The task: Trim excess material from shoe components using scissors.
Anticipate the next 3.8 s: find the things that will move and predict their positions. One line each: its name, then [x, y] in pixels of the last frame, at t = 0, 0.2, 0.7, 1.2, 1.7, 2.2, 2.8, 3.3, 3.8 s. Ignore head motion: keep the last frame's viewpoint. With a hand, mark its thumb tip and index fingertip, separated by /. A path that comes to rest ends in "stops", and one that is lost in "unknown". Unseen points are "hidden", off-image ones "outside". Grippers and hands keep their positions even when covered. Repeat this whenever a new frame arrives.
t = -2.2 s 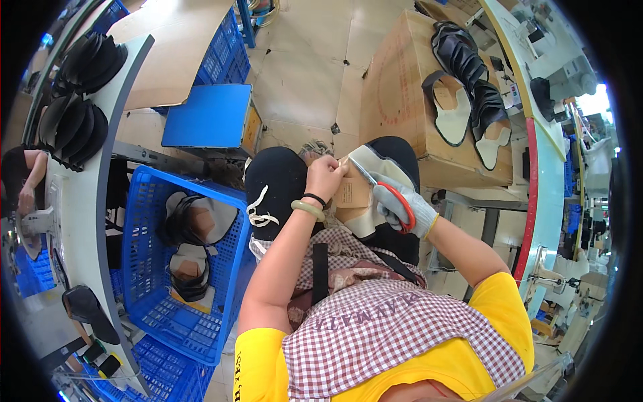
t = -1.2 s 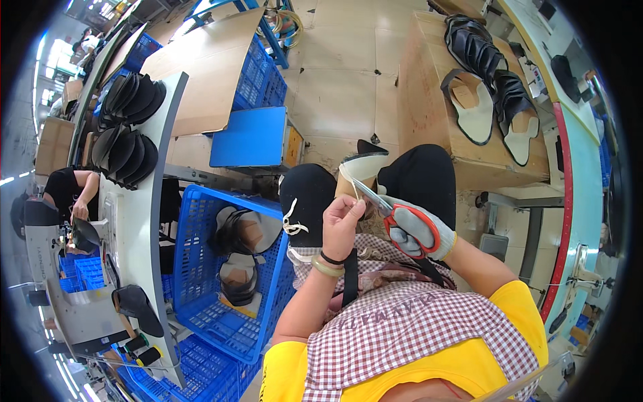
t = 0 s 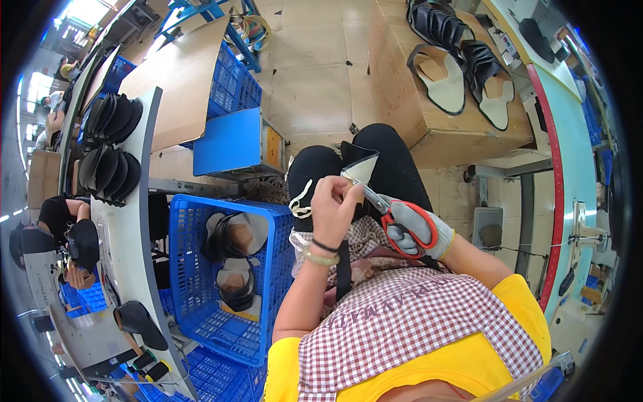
red-handled scissors: [390, 211] [391, 213] [389, 209] [398, 202] [443, 165] [416, 135] [493, 130] [470, 113] [471, 102]
black shoe upper with cream lining: [360, 173] [360, 170] [365, 172] [374, 179] [368, 174] [371, 176] [443, 100] [441, 83] [442, 83]
left hand: [354, 186]/[348, 188] [356, 183]/[351, 185] [361, 196]/[357, 199] [297, 201]/[289, 188] [369, 204]/[372, 192] [345, 184]/[353, 165] [393, 62]/[395, 45] [360, 116]/[348, 99] [307, 151]/[307, 149]
right hand: [397, 206]/[380, 200] [399, 208]/[380, 204] [396, 206]/[378, 207] [405, 198]/[387, 191] [432, 173]/[427, 153] [400, 153]/[388, 130] [480, 119]/[498, 105] [462, 105]/[474, 110] [463, 100]/[478, 101]

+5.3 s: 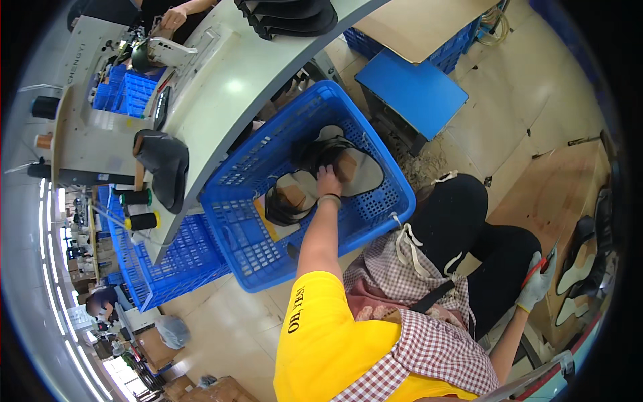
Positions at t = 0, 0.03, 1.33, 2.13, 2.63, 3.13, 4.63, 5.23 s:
red-handled scissors: [541, 264] [541, 260] [538, 250] [545, 226] [526, 276] [499, 308] [486, 308] [482, 311]
black shoe upper with cream lining: [349, 168] [347, 167] [488, 238] [506, 250] [493, 229] [506, 237] [501, 239] [501, 240]
left hand: [332, 174]/[328, 169] [331, 168]/[328, 162] [471, 216]/[474, 202] [480, 278]/[475, 272] [481, 246]/[476, 248] [490, 253]/[492, 252] [483, 262]/[480, 265] [479, 276]/[479, 278]
right hand: [539, 253]/[553, 247] [539, 252]/[553, 246] [526, 245]/[542, 225] [545, 224]/[547, 226] [520, 277]/[530, 259] [507, 317]/[498, 289] [497, 312]/[484, 290] [496, 310]/[482, 291]

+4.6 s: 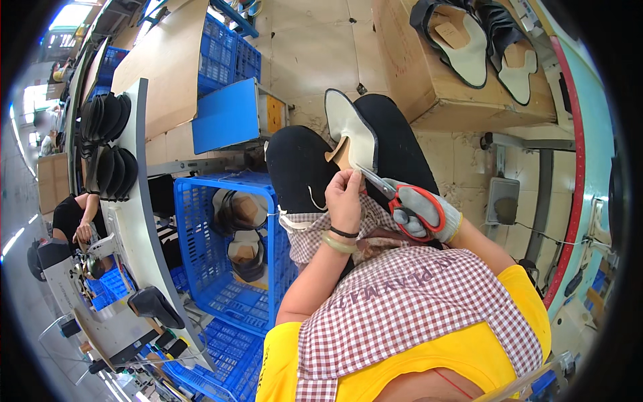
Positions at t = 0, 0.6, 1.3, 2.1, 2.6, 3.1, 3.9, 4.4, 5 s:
red-handled scissors: [398, 198] [396, 205] [395, 199] [402, 200] [406, 200] [416, 196] [394, 179] [416, 183] [402, 184]
black shoe upper with cream lining: [351, 138] [353, 138] [356, 146] [355, 168] [363, 159] [371, 168] [370, 160] [382, 151] [377, 150]
left hand: [357, 170]/[360, 174] [371, 181]/[375, 181] [377, 204]/[375, 205] [357, 231]/[355, 231] [365, 174]/[358, 170] [382, 184]/[383, 190] [398, 201]/[394, 200] [397, 206]/[396, 205] [391, 214]/[388, 212]
right hand: [404, 193]/[386, 185] [402, 192]/[381, 189] [400, 186]/[386, 180] [404, 195]/[396, 184] [407, 197]/[399, 185] [418, 187]/[406, 185] [390, 174]/[393, 183] [420, 176]/[414, 178] [403, 178]/[395, 178]

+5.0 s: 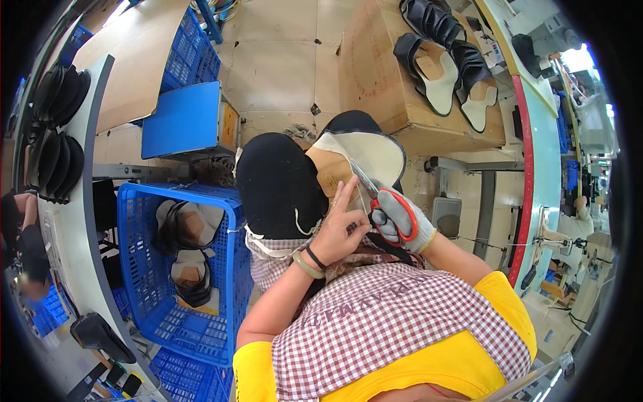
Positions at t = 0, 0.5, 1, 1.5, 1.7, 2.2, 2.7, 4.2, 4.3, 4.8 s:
red-handled scissors: [380, 199] [381, 193] [382, 188] [378, 183] [375, 183] [385, 194] [392, 196] [371, 178] [372, 176] [367, 174]
black shoe upper with cream lining: [354, 166] [354, 166] [359, 165] [361, 165] [362, 168] [362, 174] [365, 177] [361, 172] stops
left hand: [365, 228]/[362, 227] [352, 202]/[352, 201] [348, 161]/[345, 159] [353, 165]/[348, 168] [351, 156]/[344, 163] [349, 160]/[350, 166] [358, 169]/[358, 173] [344, 187]/[343, 188] [335, 171]/[333, 173] [328, 150]/[324, 159]
right hand: [383, 193]/[371, 194] [382, 186]/[378, 196] [383, 179]/[379, 188] [374, 177]/[367, 174] [370, 181]/[363, 183] [383, 197]/[374, 184] [394, 197]/[380, 187] [364, 178]/[358, 173] stops

